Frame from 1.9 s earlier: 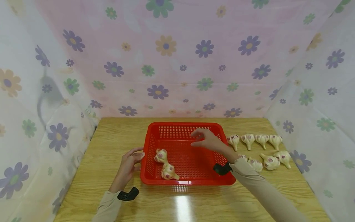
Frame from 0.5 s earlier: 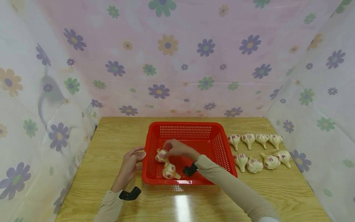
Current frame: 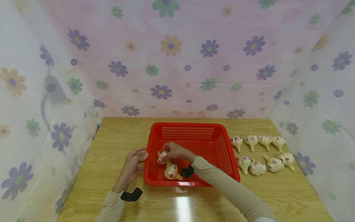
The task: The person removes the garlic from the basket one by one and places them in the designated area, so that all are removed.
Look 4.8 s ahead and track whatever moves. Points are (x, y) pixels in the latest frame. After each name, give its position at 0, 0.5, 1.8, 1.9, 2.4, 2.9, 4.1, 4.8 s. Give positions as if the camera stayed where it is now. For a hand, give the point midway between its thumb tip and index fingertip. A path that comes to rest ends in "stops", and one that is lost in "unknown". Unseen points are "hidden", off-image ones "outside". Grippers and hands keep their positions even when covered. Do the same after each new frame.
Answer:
garlic bulb: (163, 158) (163, 158) (181, 147) (182, 146) (187, 145) (193, 144) (207, 143) (211, 144)
right hand: (164, 157) (164, 159) (181, 147) (182, 146) (187, 145) (194, 144) (208, 141) (213, 142)

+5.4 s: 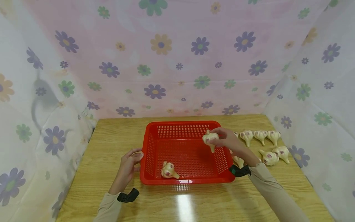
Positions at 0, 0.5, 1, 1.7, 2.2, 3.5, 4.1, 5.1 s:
garlic bulb: (211, 139) (220, 135) (230, 138) (244, 151) (245, 162) (238, 171) (239, 175) (241, 177)
right hand: (213, 138) (223, 133) (233, 136) (247, 147) (245, 161) (238, 173) (240, 176) (243, 177)

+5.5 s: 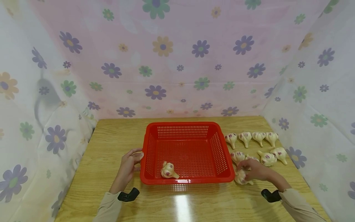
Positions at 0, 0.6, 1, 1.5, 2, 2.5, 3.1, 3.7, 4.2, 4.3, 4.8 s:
right hand: (244, 177) (234, 154) (216, 152) (200, 153) (187, 156) (178, 160) (171, 167) (168, 172) (168, 173) (169, 173) (172, 171)

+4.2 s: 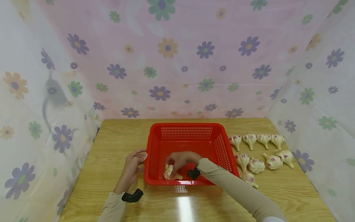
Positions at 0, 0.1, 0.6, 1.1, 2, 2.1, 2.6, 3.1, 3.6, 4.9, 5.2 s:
garlic bulb: (171, 173) (172, 173) (174, 171) (180, 165) (188, 161) (189, 161) (195, 155) (207, 152) (217, 154) (240, 159) (243, 160)
right hand: (171, 174) (172, 174) (176, 172) (181, 167) (190, 163) (191, 163) (197, 157) (209, 154) (219, 155) (242, 158) (245, 160)

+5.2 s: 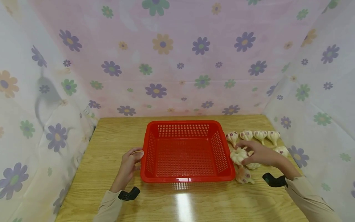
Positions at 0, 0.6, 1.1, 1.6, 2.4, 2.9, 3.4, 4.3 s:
garlic bulb: (239, 157) (250, 158) (254, 164) (258, 172) (262, 176) (264, 176) stops
right hand: (241, 157) (251, 156) (257, 163) (262, 173) (265, 177) (268, 178) (270, 177) (266, 166)

